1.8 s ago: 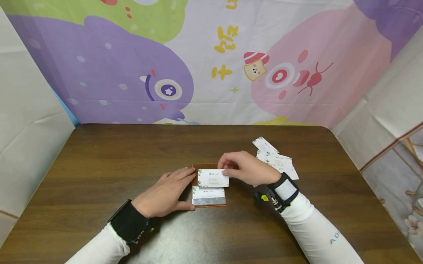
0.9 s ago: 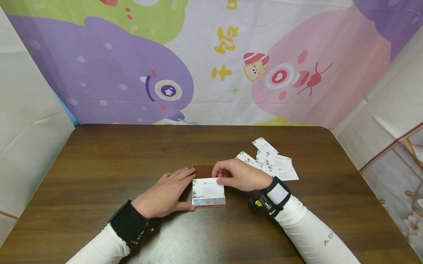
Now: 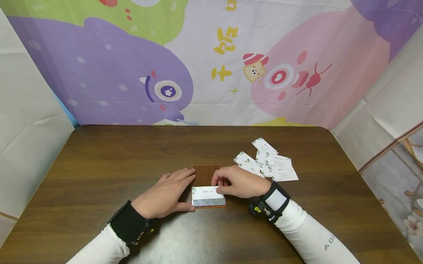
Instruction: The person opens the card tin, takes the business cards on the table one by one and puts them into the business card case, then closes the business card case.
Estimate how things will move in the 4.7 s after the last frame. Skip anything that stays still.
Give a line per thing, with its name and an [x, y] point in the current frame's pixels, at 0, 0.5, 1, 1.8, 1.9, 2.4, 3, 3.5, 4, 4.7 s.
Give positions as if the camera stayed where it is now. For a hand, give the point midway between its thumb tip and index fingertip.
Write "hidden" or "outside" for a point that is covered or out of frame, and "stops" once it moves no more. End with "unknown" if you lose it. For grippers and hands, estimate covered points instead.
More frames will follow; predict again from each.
right hand: [213, 186] [213, 186] [219, 181] [249, 166] [251, 165] [263, 161] [274, 159] [277, 162] [279, 158] [278, 153]

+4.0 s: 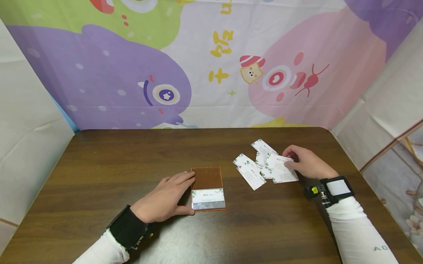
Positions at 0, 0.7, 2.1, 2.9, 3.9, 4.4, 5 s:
white business card with leaf print: [280, 163] [276, 162] [244, 157] [222, 169] [208, 185] [207, 191] [208, 195]
right hand: [279, 159] [277, 154] [247, 150] [226, 160] [211, 173] [210, 179] [211, 183]

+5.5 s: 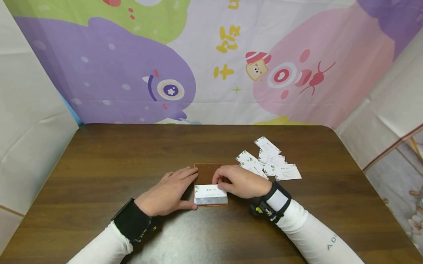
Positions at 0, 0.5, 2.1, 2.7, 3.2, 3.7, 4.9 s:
white business card with leaf print: [267, 145] [267, 145] [267, 145] [267, 145] [268, 146] [268, 146] [258, 144]
right hand: [214, 182] [214, 183] [249, 149] [262, 145] [267, 148] [267, 149] [264, 141]

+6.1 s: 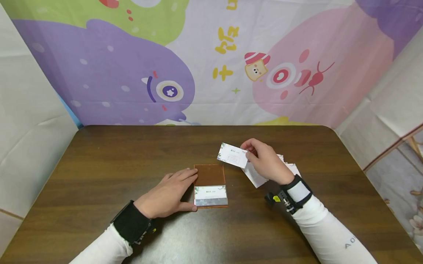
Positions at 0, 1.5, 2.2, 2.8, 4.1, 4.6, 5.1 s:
white business card with leaf print: [233, 155] [211, 179] [211, 187] [210, 192] stops
right hand: [241, 150] [217, 169] [216, 175] [217, 180] [217, 183] [223, 179] [240, 169]

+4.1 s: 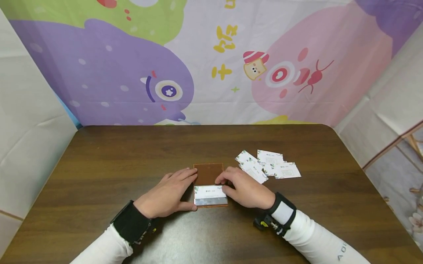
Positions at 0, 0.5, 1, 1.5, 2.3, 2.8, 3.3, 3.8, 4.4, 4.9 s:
white business card with leaf print: [287, 170] [287, 170] [287, 170] [287, 170] [286, 171] [286, 171] [287, 171] [287, 172] [280, 167] [267, 164]
right hand: [216, 183] [223, 178] [240, 169] [257, 163] [280, 166] [285, 169] [287, 168] [288, 163] [283, 160] [272, 158]

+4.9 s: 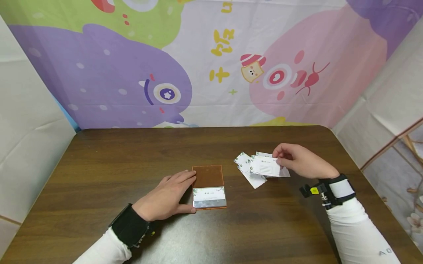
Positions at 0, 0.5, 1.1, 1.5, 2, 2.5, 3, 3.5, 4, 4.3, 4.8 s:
white business card with leaf print: [265, 166] [252, 165] [237, 167] [228, 171] [217, 177] [210, 182] [208, 187] [209, 191] [209, 194] stops
right hand: [270, 159] [259, 158] [245, 159] [236, 162] [226, 167] [217, 171] [216, 175] [216, 179] [216, 182] [216, 183] [217, 186]

